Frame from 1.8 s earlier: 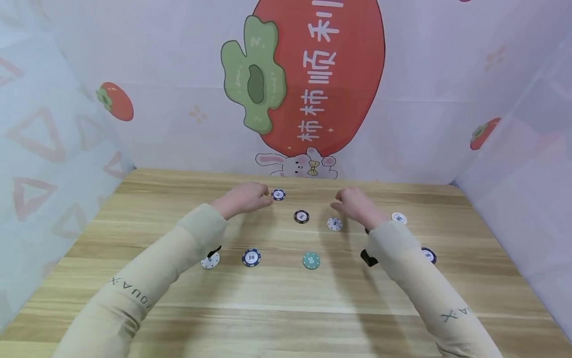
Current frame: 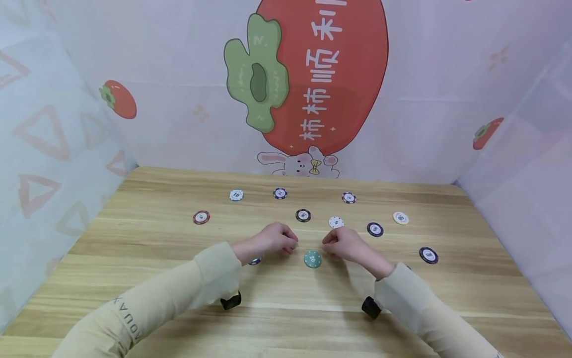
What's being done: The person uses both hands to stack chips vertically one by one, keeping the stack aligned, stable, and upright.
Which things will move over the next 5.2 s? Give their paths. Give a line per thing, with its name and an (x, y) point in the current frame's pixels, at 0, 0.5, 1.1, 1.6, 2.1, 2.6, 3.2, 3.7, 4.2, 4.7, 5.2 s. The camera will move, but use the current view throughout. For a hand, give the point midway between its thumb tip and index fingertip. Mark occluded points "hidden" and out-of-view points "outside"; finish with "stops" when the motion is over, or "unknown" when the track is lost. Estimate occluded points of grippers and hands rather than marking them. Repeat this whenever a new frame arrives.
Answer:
teal poker chip: (313, 260) (313, 260) (313, 259) (312, 265) (309, 273) (307, 282) stops
left hand: (293, 245) (300, 253) (303, 260) (303, 267) (301, 275) (298, 283) (296, 287) (301, 287) stops
right hand: (319, 247) (317, 253) (315, 257) (313, 263) (311, 270) (309, 279) (309, 277) (322, 245) (332, 227) stops

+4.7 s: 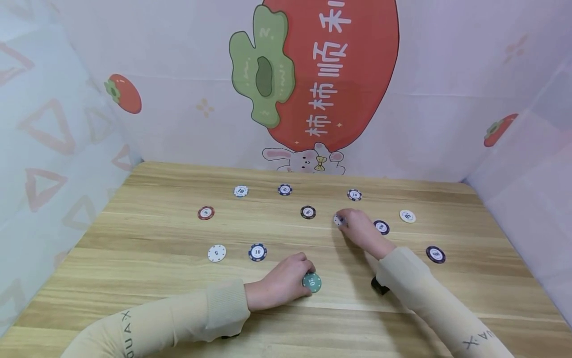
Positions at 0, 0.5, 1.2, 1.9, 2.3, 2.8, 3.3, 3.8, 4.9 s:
white 5 poker chip: (341, 221) (340, 223) (348, 231) (340, 258) (332, 269) (325, 276) (322, 278) (317, 281) (312, 282)
right hand: (336, 220) (334, 223) (345, 226) (338, 252) (330, 264) (324, 270) (321, 273) (316, 276) (315, 274)

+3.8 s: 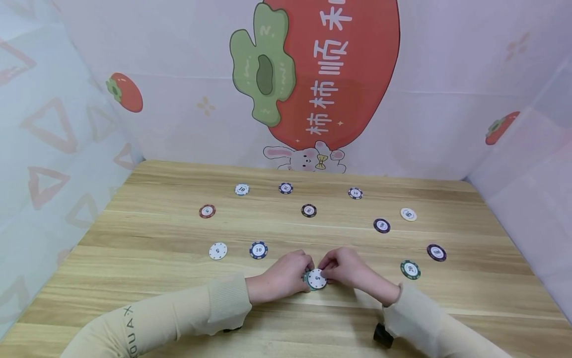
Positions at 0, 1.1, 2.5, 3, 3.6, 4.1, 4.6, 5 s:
right hand: (317, 274) (315, 272) (364, 264) (382, 265) (398, 271) stops

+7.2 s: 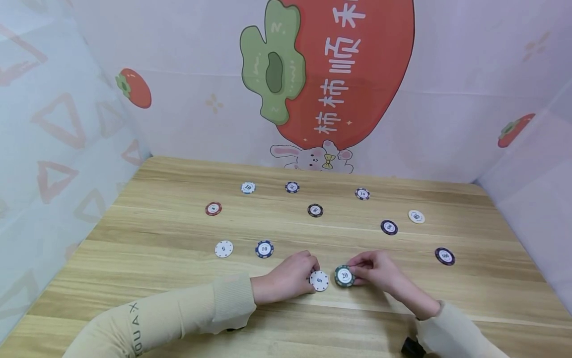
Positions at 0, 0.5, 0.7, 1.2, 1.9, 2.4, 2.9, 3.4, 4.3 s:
green 20 poker chip: (345, 275) (337, 278) (334, 278) (330, 278) (321, 280) stops
right hand: (346, 271) (339, 272) (336, 273) (332, 272) (325, 276) (323, 275) (334, 271) (365, 257) (414, 250)

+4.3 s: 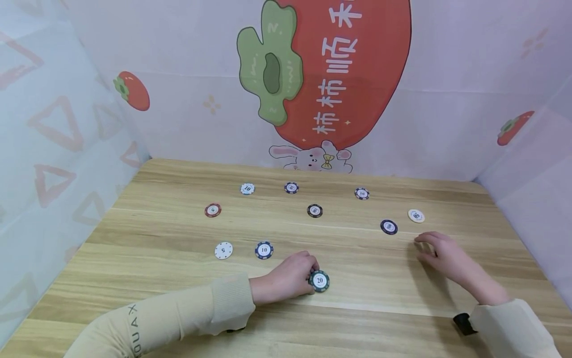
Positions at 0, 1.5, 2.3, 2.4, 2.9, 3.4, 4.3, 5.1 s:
purple 500 poker chip: hidden (447, 254) (448, 257) (448, 258) (435, 258) (420, 258) (394, 264) (380, 269)
right hand: (414, 249) (442, 254) (443, 255) (442, 256) (431, 256) (415, 256) (391, 260) (376, 266)

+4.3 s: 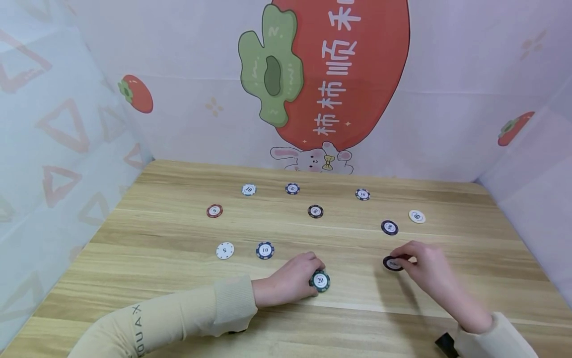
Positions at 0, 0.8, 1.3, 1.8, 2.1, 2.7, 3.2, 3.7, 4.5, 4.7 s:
purple 500 poker chip: (394, 264) (380, 269) (364, 268) (348, 274) (343, 274) (333, 280) (324, 281) stops
right hand: (391, 259) (376, 265) (362, 265) (348, 268) (343, 269) (333, 276) (324, 278) (321, 276) (324, 270) (332, 265)

